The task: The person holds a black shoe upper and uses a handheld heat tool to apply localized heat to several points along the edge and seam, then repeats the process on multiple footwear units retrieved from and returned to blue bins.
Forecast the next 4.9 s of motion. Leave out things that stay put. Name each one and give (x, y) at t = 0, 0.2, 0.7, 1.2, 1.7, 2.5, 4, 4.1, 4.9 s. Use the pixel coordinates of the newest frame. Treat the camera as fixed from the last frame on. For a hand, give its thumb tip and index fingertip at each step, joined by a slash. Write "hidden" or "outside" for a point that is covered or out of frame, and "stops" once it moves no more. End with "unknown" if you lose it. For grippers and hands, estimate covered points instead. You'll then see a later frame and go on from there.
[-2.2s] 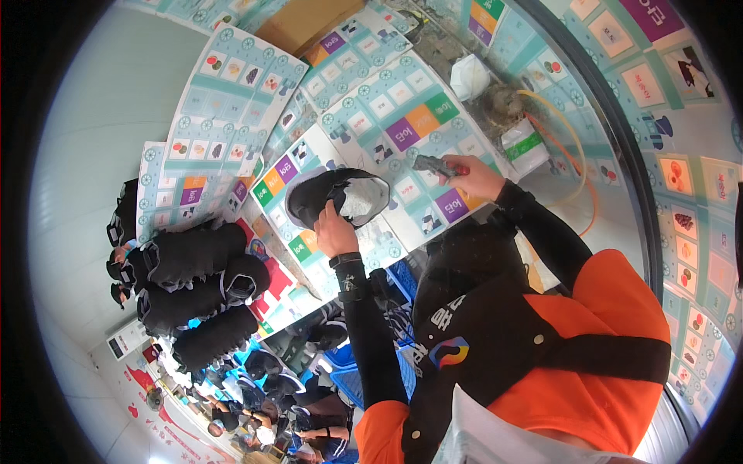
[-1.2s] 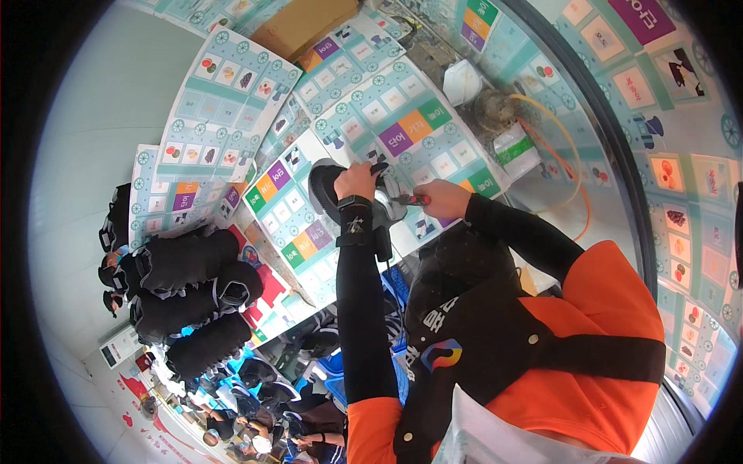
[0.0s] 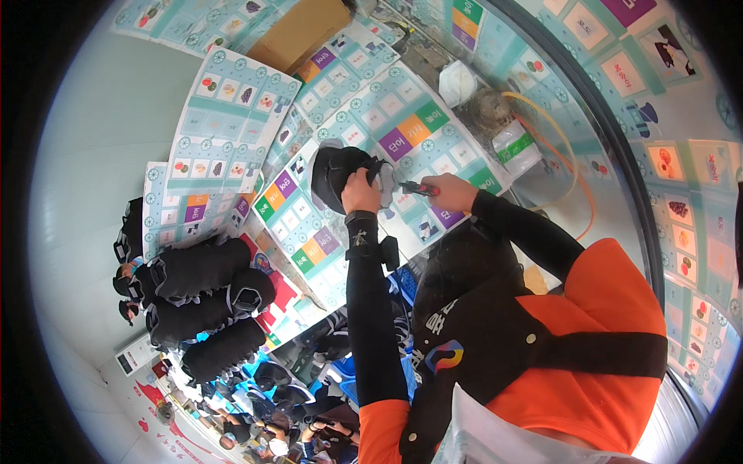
black shoe upper with gray lining: (348, 176) (342, 175) (344, 180) (347, 200) (350, 210) (344, 211) (365, 237) (357, 239) (346, 213)
gray handheld tool with red handle: (418, 188) (408, 184) (410, 186) (406, 194) (404, 205) (409, 206) (434, 169) (434, 169) (438, 151)
left hand: (371, 179)/(363, 173) (367, 174)/(359, 170) (369, 178)/(363, 174) (365, 218)/(356, 211) (373, 227)/(361, 228) (364, 227)/(355, 228) (338, 270)/(335, 257) (332, 271)/(329, 260) (320, 241)/(325, 235)
right hand: (430, 194)/(426, 192) (421, 193)/(416, 190) (423, 195)/(419, 193) (419, 204)/(416, 201) (418, 215)/(409, 209) (423, 213)/(423, 213) (373, 183)/(389, 195) (376, 197)/(377, 205) (450, 161)/(448, 147)

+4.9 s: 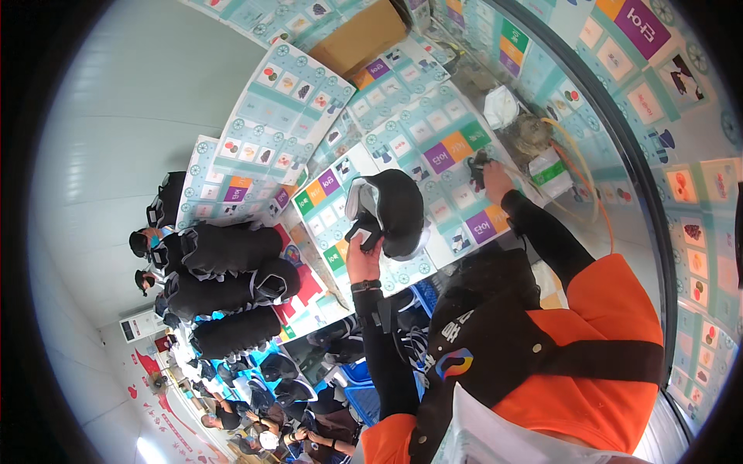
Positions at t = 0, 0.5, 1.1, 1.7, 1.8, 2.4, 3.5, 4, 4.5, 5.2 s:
black shoe upper with gray lining: (388, 213) (385, 191) (380, 190) (383, 192) (382, 193) (381, 194) (385, 203) (377, 217) (387, 328) (389, 354)
gray handheld tool with red handle: (478, 169) (462, 179) (466, 177) (468, 170) (469, 178) (474, 185) (474, 180) (461, 203) (456, 170) (459, 179)
left hand: (358, 235)/(364, 231) (363, 202)/(366, 202) (354, 210)/(359, 208) (353, 211)/(356, 204) (353, 210)/(355, 202) (349, 205)/(348, 201) (361, 210)/(356, 206) (350, 232)/(348, 239) (375, 348)/(375, 347) (366, 336)/(368, 334)
right hand: (489, 180)/(489, 167) (469, 196)/(464, 185) (475, 193)/(470, 183) (476, 188)/(468, 178) (478, 190)/(467, 179) (486, 194)/(469, 183) (485, 193)/(478, 188) (475, 207)/(472, 202) (467, 174)/(456, 159) (403, 261)/(396, 257)

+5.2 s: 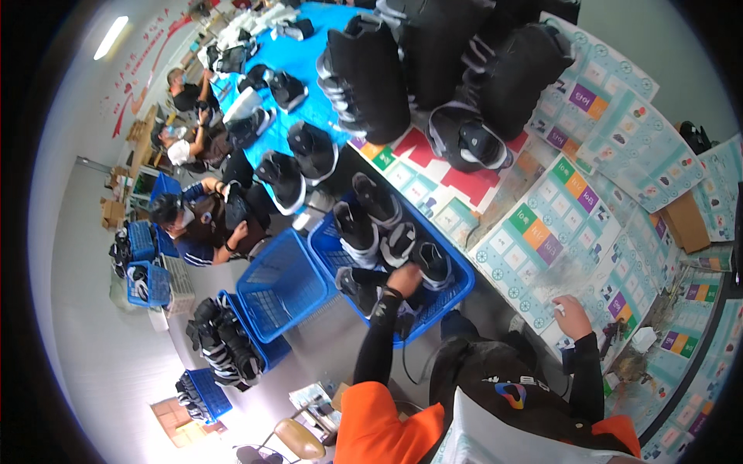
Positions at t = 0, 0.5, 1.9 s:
left hand: (422, 272)/(418, 271) (451, 356)/(450, 362) (473, 396)/(467, 389)
right hand: (558, 312)/(557, 302) (517, 350)/(515, 347) (530, 353)/(526, 349)

